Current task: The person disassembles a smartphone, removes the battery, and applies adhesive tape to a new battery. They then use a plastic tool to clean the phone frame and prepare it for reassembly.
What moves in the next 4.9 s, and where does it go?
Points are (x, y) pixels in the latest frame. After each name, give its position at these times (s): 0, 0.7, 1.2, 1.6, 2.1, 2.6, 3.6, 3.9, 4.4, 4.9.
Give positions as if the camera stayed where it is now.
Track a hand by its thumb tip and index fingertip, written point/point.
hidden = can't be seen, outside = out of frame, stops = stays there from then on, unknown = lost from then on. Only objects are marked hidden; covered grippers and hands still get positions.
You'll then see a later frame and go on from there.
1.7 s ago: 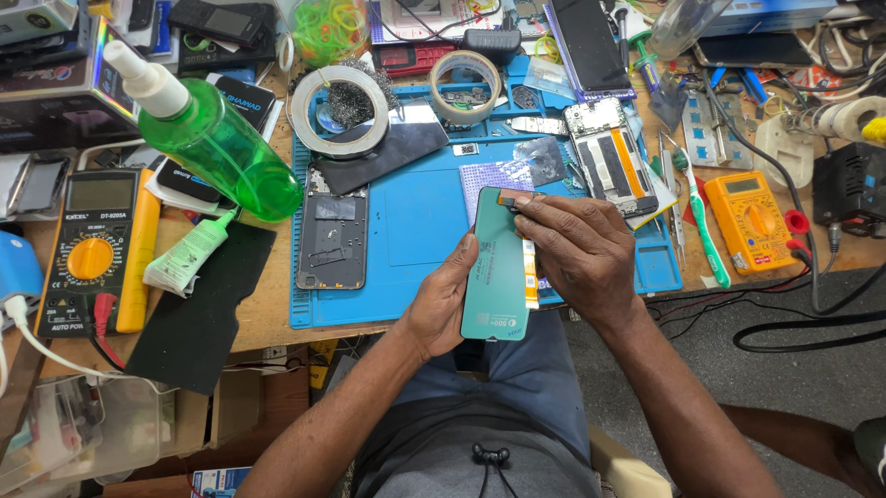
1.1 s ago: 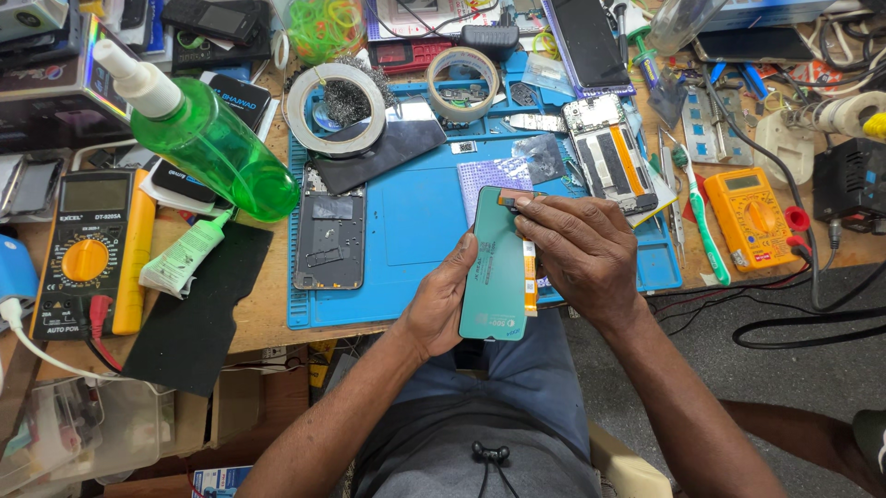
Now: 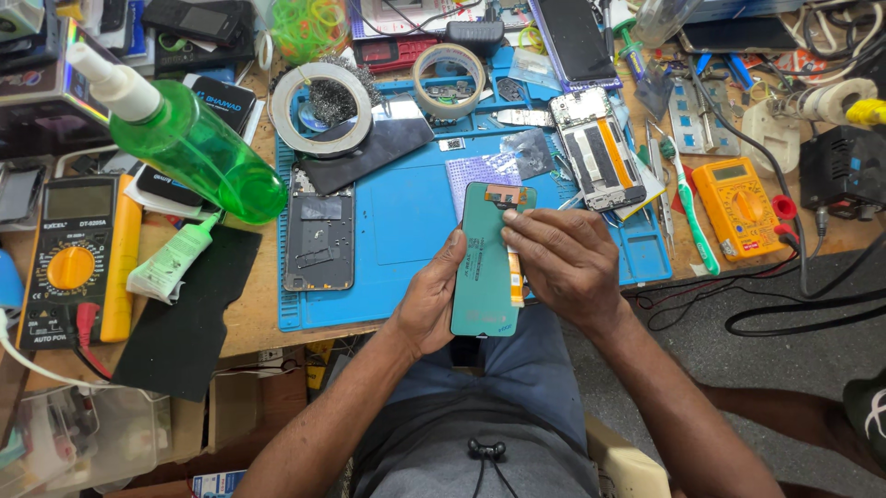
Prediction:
green-backed phone screen with orange flex cable: (489, 260) (498, 266) (507, 267) (519, 269) (479, 193) (472, 225) (471, 239) (491, 221) stops
silver tape roll: (321, 109) (321, 109) (321, 109) (321, 109) (321, 109) (321, 109) (321, 109) (304, 105) (408, 174) (403, 198)
left hand: (454, 234)/(497, 227) (462, 234)/(513, 217) (470, 240)/(507, 217) (515, 215)/(521, 222) (484, 118)/(482, 115) (455, 182)/(440, 129) (318, 196)/(311, 149) (313, 137)/(328, 126) (364, 210)/(374, 171) (386, 228)/(380, 193)
right hand: (514, 244)/(505, 232) (519, 190)/(522, 183) (514, 221)/(515, 203) (535, 214)/(534, 203) (659, 114)/(669, 90) (706, 102)/(707, 79) (473, 253)/(459, 213) (485, 241)/(477, 202) (469, 203)/(464, 165) (467, 217)/(467, 178)

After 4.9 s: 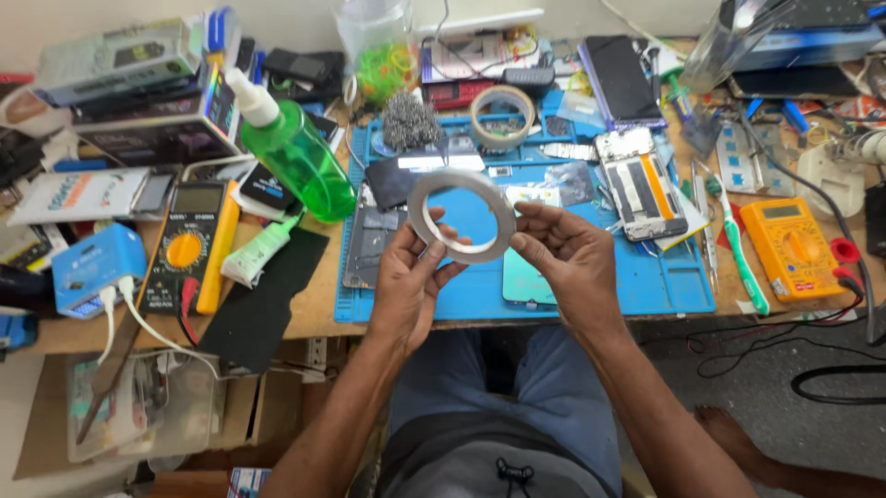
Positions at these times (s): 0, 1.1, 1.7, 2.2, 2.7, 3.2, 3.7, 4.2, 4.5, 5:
silver tape roll: (461, 216) (478, 261) (471, 254) (483, 261) (480, 260) (484, 261) (483, 263) (484, 273) (486, 270) (474, 269)
left hand: (443, 242)/(441, 213) (478, 236)/(466, 245) (464, 224)/(456, 237) (468, 228)/(462, 244) (473, 223)/(461, 239) (503, 289)/(456, 208) (507, 315)/(481, 209) (495, 324)/(495, 220) (495, 319)/(501, 227) (487, 284)/(497, 257)
right hand: (515, 239)/(518, 206) (475, 256)/(487, 244) (489, 259)/(498, 246) (489, 275)/(501, 259) (498, 278)/(508, 260) (498, 271)/(501, 242) (518, 241)/(505, 221) (513, 268)/(508, 243) (522, 282)/(526, 256) (509, 236)/(511, 211)

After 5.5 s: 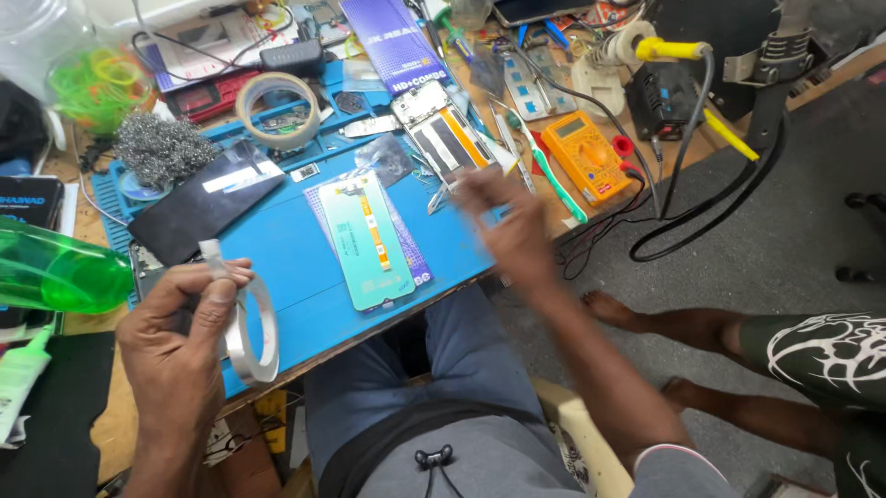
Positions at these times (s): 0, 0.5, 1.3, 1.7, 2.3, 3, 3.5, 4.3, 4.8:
silver tape roll: (249, 329) (261, 330) (265, 327) (268, 330) (269, 333) (266, 317) (269, 318) (267, 305) (277, 308)
phone frame with orange strip: (444, 136) (444, 136) (444, 136) (444, 136) (457, 116) (403, 24) (390, 36) stops
metal tweezers with blue end: hidden (482, 178) (454, 179) stops
left hand: (233, 286)/(241, 286) (239, 289)/(233, 279) (236, 291)/(232, 282) (246, 288)/(247, 277) (233, 293)/(231, 281) (229, 284)/(228, 270) (227, 289)/(222, 279) (222, 278)/(222, 277) (243, 265)/(224, 249)
right hand: (461, 194)/(457, 181) (494, 189)/(509, 145) (579, 123)/(577, 108) (468, 134)/(459, 122) (469, 167)/(490, 83) (410, 19)/(414, 7) (561, 51)/(558, 42) (540, 165)/(533, 152) (519, 135)/(526, 134)

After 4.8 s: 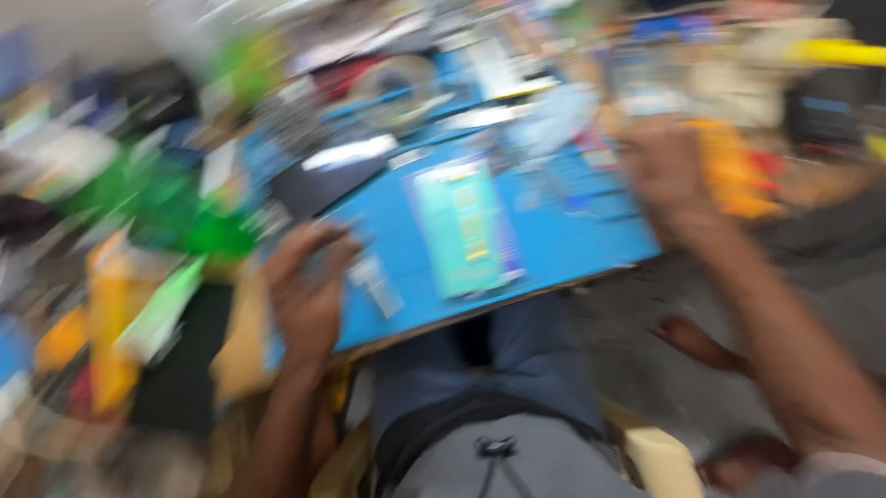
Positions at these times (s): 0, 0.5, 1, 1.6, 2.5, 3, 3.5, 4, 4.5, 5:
silver tape roll: (374, 282) (368, 280) (363, 276) (373, 266) (354, 272) (350, 282) (347, 288) (353, 286) (355, 284) (339, 265)
small steel scissors: hidden hidden (644, 233) (733, 263) (479, 275) (402, 258) (380, 263) (403, 250) (566, 170) (572, 172)
left hand: (352, 238)/(341, 222) (343, 222)/(353, 217) (333, 214)/(336, 211) (340, 195)/(343, 192) (335, 216)/(340, 215) (342, 227)/(348, 221) (349, 230)/(349, 219) (343, 217)/(342, 213) (334, 204)/(343, 205) (377, 260)/(343, 186)
right hand: (625, 154)/(634, 154) (630, 152)/(631, 148) (648, 241)/(640, 228) (728, 244)/(735, 245) (492, 307)/(470, 278) (447, 290)/(435, 245) (427, 293)/(419, 240) (446, 262)/(432, 230) (565, 167)/(566, 152) (417, 205)/(422, 196)

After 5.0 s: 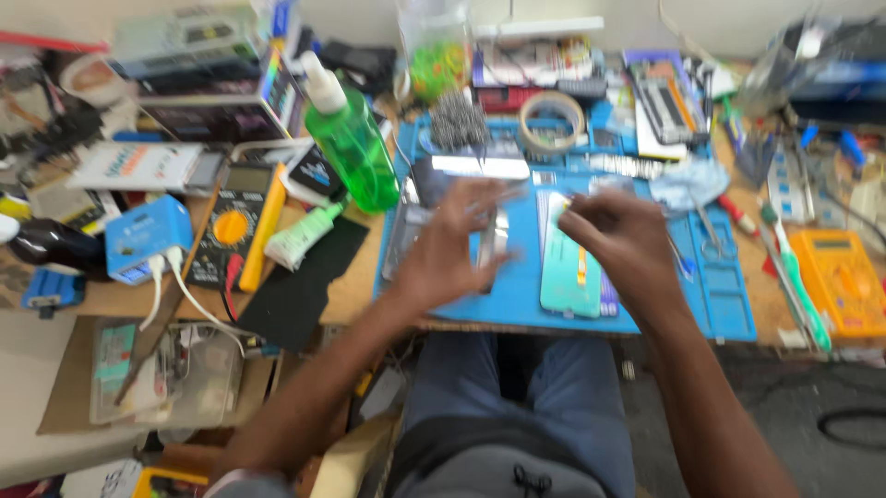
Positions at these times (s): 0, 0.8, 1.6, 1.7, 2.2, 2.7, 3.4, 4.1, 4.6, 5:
silver tape roll: (493, 242) (456, 129) (458, 139) stops
small piece of silver tape: (568, 205) (691, 273) (596, 291) (588, 302) (583, 324) (580, 314) stops
left hand: (525, 250)/(532, 178) (465, 156)/(457, 132) (585, 293)/(587, 286) (586, 294)/(587, 291) (587, 310)/(579, 318) (582, 298)/(573, 311) (573, 297)/(571, 299) stops
right hand: (562, 221)/(567, 216) (685, 289)/(690, 274) (596, 311)/(600, 296) (593, 316)/(594, 301) (605, 314)/(597, 312) (586, 332)/(586, 313) (593, 317)/(592, 297) (593, 315)/(593, 298) (595, 317)/(599, 292) (596, 316)/(601, 295)

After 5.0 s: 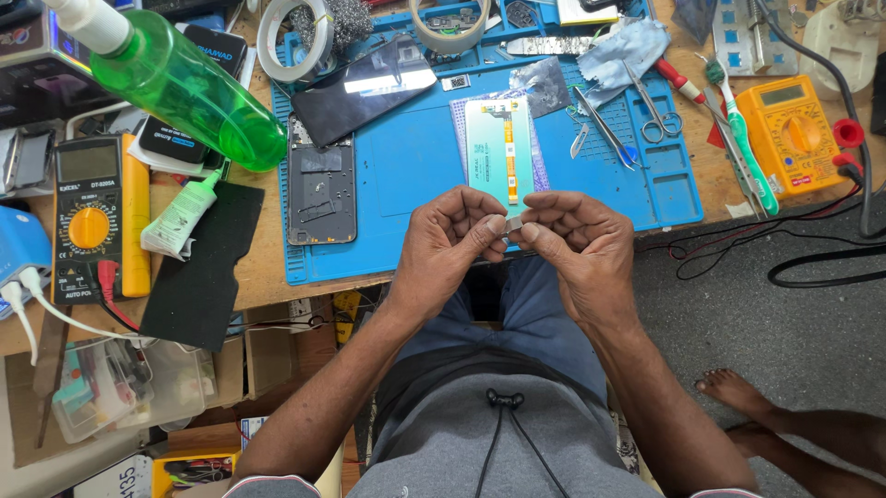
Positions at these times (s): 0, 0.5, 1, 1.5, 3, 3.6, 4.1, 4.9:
small piece of silver tape: (514, 224) (514, 226) (515, 228) (515, 230) (499, 213) (523, 240) (548, 227) (519, 250)
left hand: (500, 220)/(505, 217) (502, 223)/(505, 218) (503, 225)/(506, 220) (505, 225)/(508, 220) (484, 214)/(494, 220) (516, 235)/(520, 226) (498, 229)/(517, 217) (516, 224)/(519, 232)
right hand: (528, 228)/(530, 201) (528, 231)/(530, 205) (532, 232)/(530, 203) (531, 232)/(532, 204) (629, 288)/(624, 264) (543, 257)/(538, 239) (542, 245)/(538, 227) (528, 267)/(529, 248)

